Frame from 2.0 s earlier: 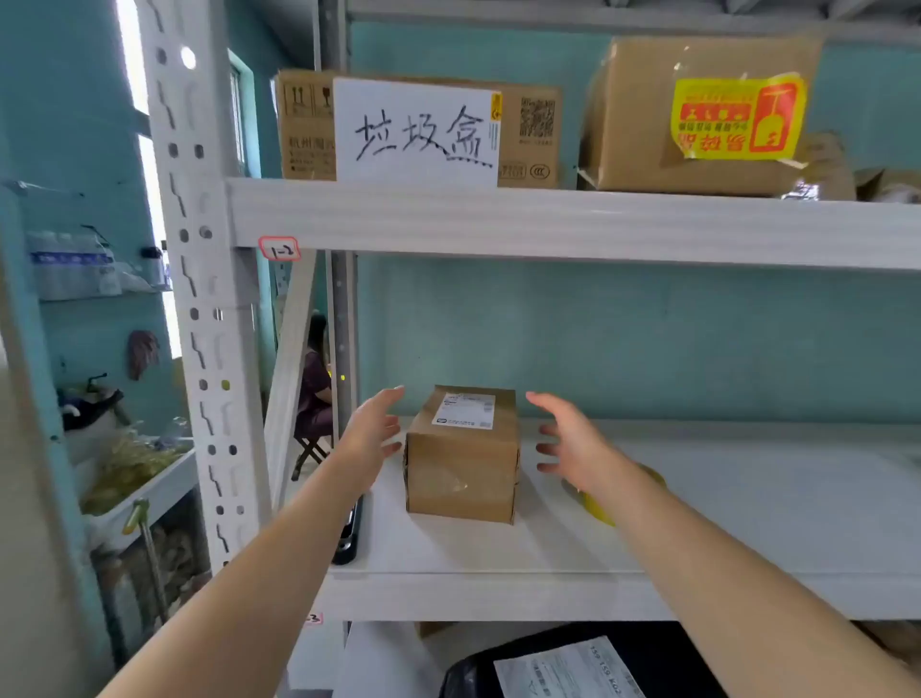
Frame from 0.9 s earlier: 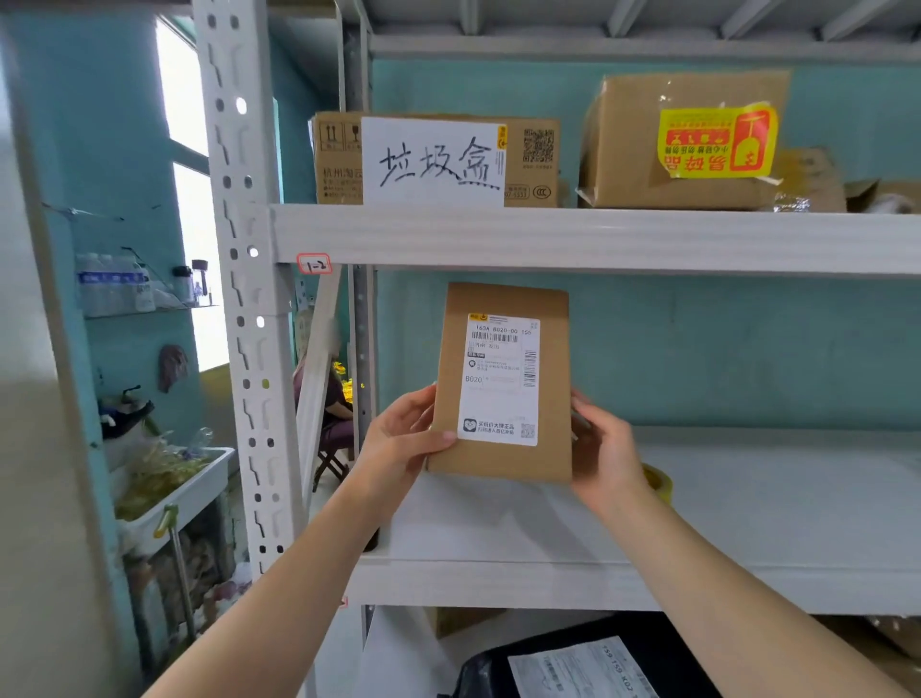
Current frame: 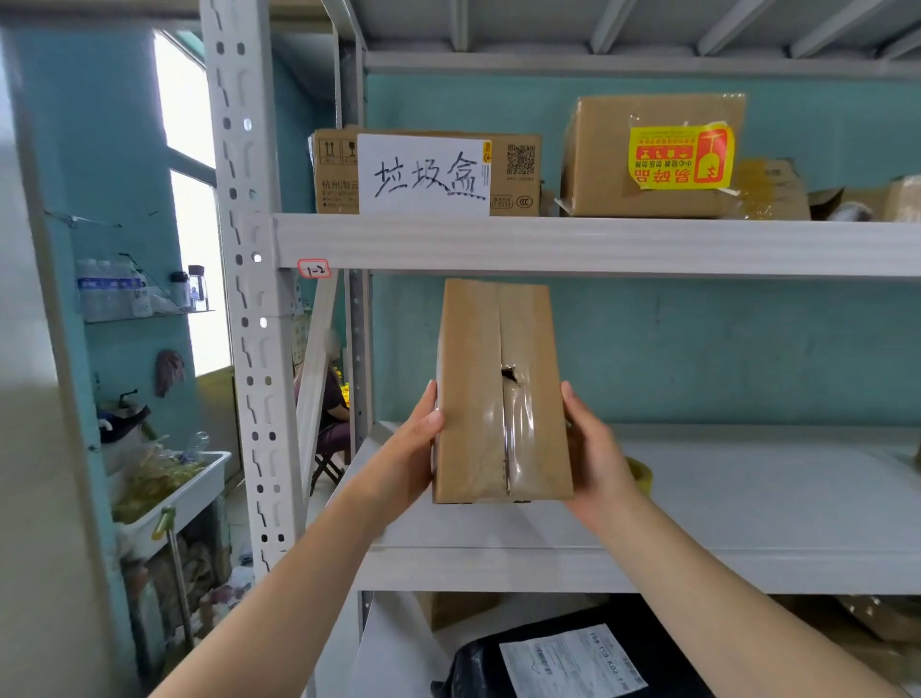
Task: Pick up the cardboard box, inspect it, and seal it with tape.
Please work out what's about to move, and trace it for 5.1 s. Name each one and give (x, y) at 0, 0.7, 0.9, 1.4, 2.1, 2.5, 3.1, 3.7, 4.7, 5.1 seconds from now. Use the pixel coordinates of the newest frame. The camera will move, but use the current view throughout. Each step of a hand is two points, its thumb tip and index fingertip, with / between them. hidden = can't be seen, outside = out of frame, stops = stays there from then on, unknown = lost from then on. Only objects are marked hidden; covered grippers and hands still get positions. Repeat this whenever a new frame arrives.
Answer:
small cardboard box with white shipping label: (501, 391) (467, 385) (487, 395) (507, 438) (476, 449) (483, 460) stops
yellowish roll of packing tape: (638, 476) (638, 476) (638, 476) (638, 476) (638, 476) (611, 479) (629, 415) (511, 413) (458, 447) (436, 448)
left hand: (455, 417)/(464, 385) (463, 420)/(425, 382) (496, 429)/(441, 388) (399, 411)/(411, 407) (403, 417)/(409, 441) (377, 413)/(370, 398) (543, 440)/(535, 428) (536, 451)/(534, 444) (479, 493)/(449, 483) (486, 457)/(447, 449)
right hand: (552, 384)/(509, 391) (567, 414)/(538, 413) (554, 411)/(529, 407) (586, 412)/(554, 424) (544, 405)/(512, 435) (591, 477)/(603, 469) (622, 475)/(623, 460) (580, 403)/(583, 391) (497, 422)/(498, 423) (514, 410)/(493, 403)

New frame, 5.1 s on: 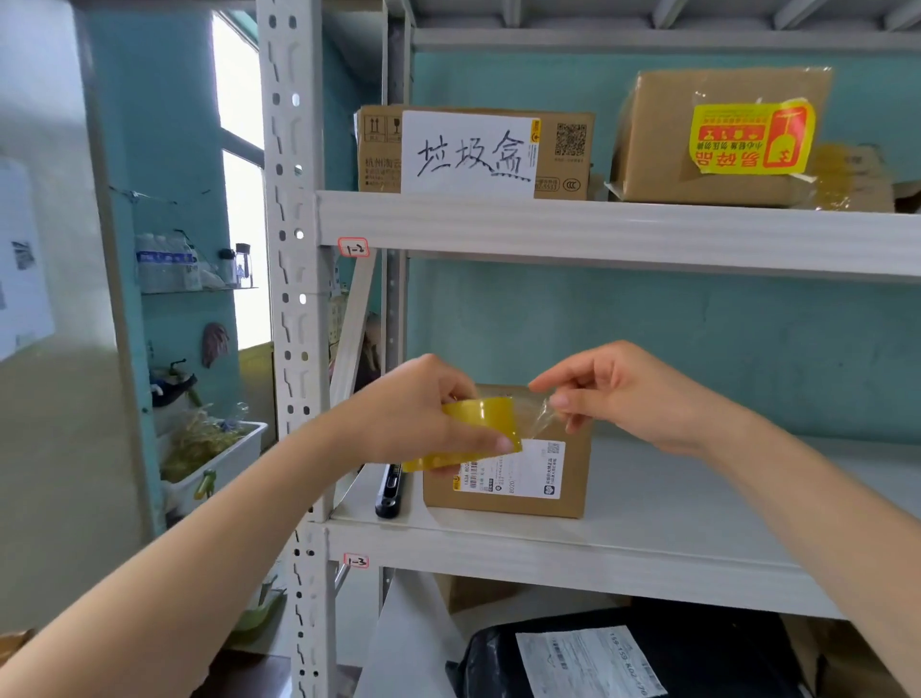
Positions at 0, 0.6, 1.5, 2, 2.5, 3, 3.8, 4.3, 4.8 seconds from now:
yellowish roll of packing tape: (468, 433) (474, 415) (451, 430) (456, 486) (455, 483) (409, 447) (388, 390) (393, 411) (397, 426)
left hand: (517, 447)/(476, 436) (525, 434)/(464, 418) (512, 407)/(457, 412) (489, 446)/(483, 473) (464, 423)/(448, 465) (437, 390)/(418, 431) (428, 354)/(404, 354) (423, 378)/(409, 382) (421, 389)/(415, 410)
right hand: (548, 401)/(526, 392) (556, 424)/(536, 421) (547, 400)/(568, 422) (560, 394)/(572, 428) (651, 370)/(670, 404) (689, 381)/(707, 414) (622, 379)/(637, 394) (613, 417)/(623, 427) (581, 448)/(568, 452)

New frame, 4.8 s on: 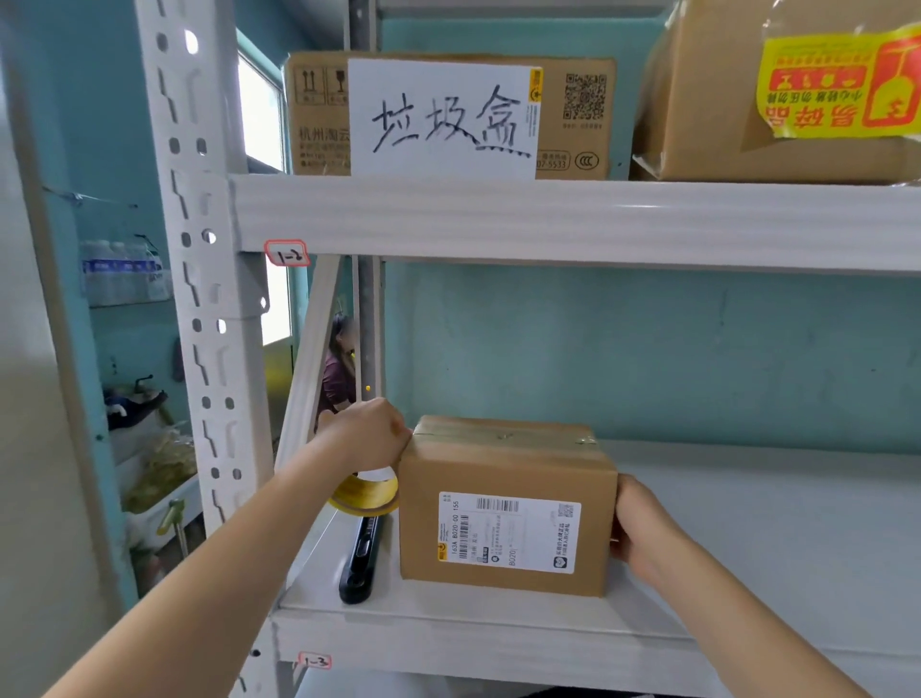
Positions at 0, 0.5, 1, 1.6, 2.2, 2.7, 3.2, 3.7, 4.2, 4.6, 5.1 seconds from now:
small cardboard box with white shipping label: (507, 507) (507, 507) (517, 514) (555, 522) (571, 506) (612, 521) (616, 533) (604, 536) (598, 536) (621, 541) (573, 488)
yellowish roll of packing tape: (364, 482) (369, 486) (380, 491) (404, 477) (369, 456) (360, 492) (444, 501) (442, 485) (456, 505) (468, 522) (375, 503)
left hand: (396, 426)/(391, 452) (409, 422)/(393, 444) (409, 430)/(400, 452) (443, 422)/(414, 446) (446, 379)/(374, 411) (448, 429)/(377, 452) (515, 444)/(457, 450) (504, 458)/(481, 447) (504, 450)/(474, 456) (517, 475)/(478, 510) (402, 412)/(370, 476)
right hand: (597, 493)/(583, 502) (645, 420)/(656, 400) (413, 476)/(467, 418) (469, 522)/(442, 407) (559, 506)/(532, 366) (654, 487)/(648, 384) (620, 493)/(620, 401) (513, 506)/(558, 450) (506, 519)/(512, 435) (560, 513)/(497, 408) (619, 479)/(569, 357)

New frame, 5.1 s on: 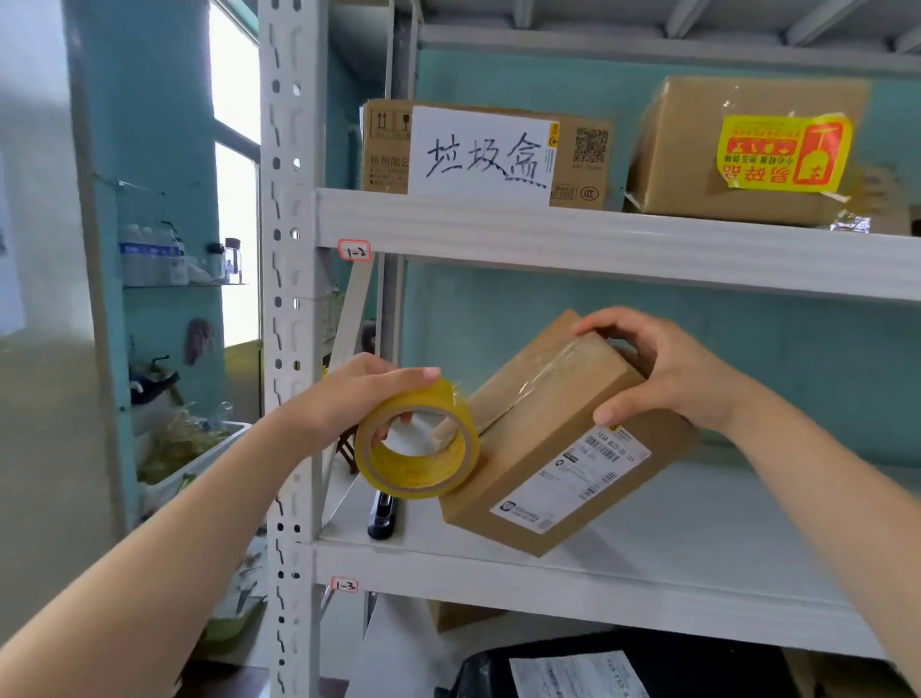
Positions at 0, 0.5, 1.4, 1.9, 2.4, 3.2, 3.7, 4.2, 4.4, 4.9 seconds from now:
small cardboard box with white shipping label: (564, 435) (559, 454) (586, 504) (590, 504) (597, 512) (568, 482) (586, 477) (632, 499) (626, 496) (626, 492)
yellowish roll of packing tape: (417, 439) (368, 447) (431, 497) (435, 497) (446, 511) (387, 459) (463, 474) (512, 477) (509, 476) (462, 453)
left hand: (442, 373)/(412, 422) (436, 386)/(379, 421) (488, 443)/(442, 477) (494, 445)/(451, 479) (489, 447)/(451, 491) (439, 409)/(387, 430) (515, 397)/(462, 447) (570, 395)/(519, 446) (562, 399)/(522, 450) (488, 402)/(456, 432)
right hand: (597, 427)/(567, 341) (620, 452)/(618, 376) (600, 519)/(575, 438) (527, 481)/(560, 467) (511, 510)/(476, 422) (586, 464)/(564, 389) (636, 461)/(607, 369) (561, 489)/(557, 370) (557, 482)/(523, 368) (600, 487)/(535, 363)

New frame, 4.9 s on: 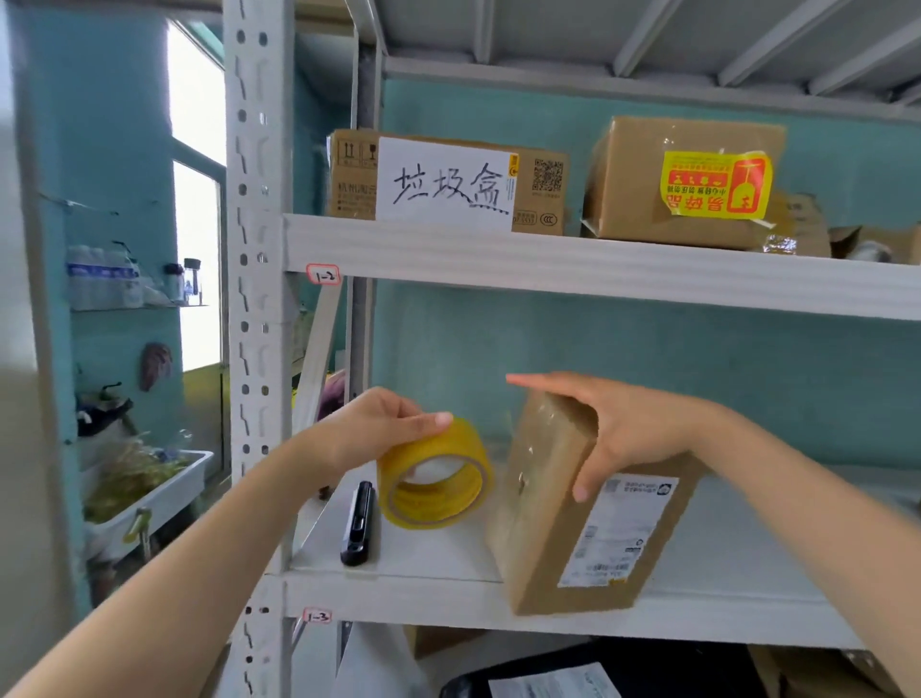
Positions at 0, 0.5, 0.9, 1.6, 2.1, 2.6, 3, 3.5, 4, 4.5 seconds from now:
small cardboard box with white shipping label: (593, 504) (554, 478) (544, 467) (556, 535) (578, 521) (576, 510) stops
yellowish roll of packing tape: (435, 474) (414, 464) (353, 476) (406, 521) (449, 508) (430, 518) (443, 512) (443, 512) (447, 519) (450, 525)
black utility knife: (358, 522) (358, 522) (358, 522) (358, 522) (358, 522) (358, 522) (358, 522) (366, 497) (493, 463) (522, 460)
left hand: (459, 421)/(428, 453) (411, 391)/(404, 440) (425, 423)/(358, 443) (466, 466)/(406, 489) (475, 443)/(452, 487) (460, 474)/(413, 490) (377, 438)/(375, 462) (370, 497)/(340, 504) (526, 482)/(501, 470) (479, 467)/(459, 482)
right hand: (569, 500)/(503, 382) (600, 476)/(567, 399) (618, 452)/(609, 383) (624, 532)/(595, 437) (529, 533)/(497, 430) (534, 520)/(500, 428) (529, 522)/(503, 424) (531, 473)/(525, 411) (476, 423)/(481, 442) (506, 443)/(510, 445)

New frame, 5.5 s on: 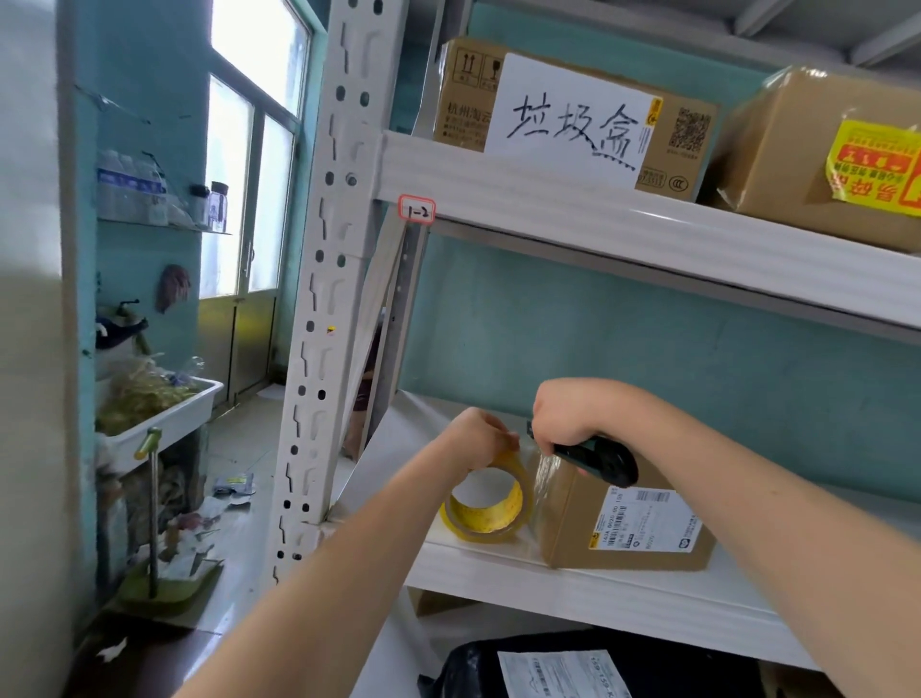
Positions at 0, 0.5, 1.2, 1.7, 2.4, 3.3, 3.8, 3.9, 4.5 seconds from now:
yellowish roll of packing tape: (485, 496) (480, 493) (466, 494) (466, 492) (463, 487) (557, 477) (548, 476) (548, 482) (393, 449)
black utility knife: (583, 452) (646, 452) (571, 374) (557, 404) (786, 564) (837, 600) stops
left hand: (518, 438)/(507, 449) (502, 430)/(503, 445) (477, 423)/(484, 439) (478, 425)/(484, 442) (492, 426)/(497, 444) (593, 416)/(599, 430) (597, 412)/(596, 420) (601, 421)/(590, 372) (461, 453)/(472, 405)
right hand: (548, 445)/(551, 443) (588, 462)/(581, 469) (577, 396)/(583, 379) (532, 470)/(571, 405) (724, 536)/(764, 535) (592, 427)/(613, 454) (587, 446)/(585, 425) (589, 446)/(585, 408) (783, 388)/(765, 358)

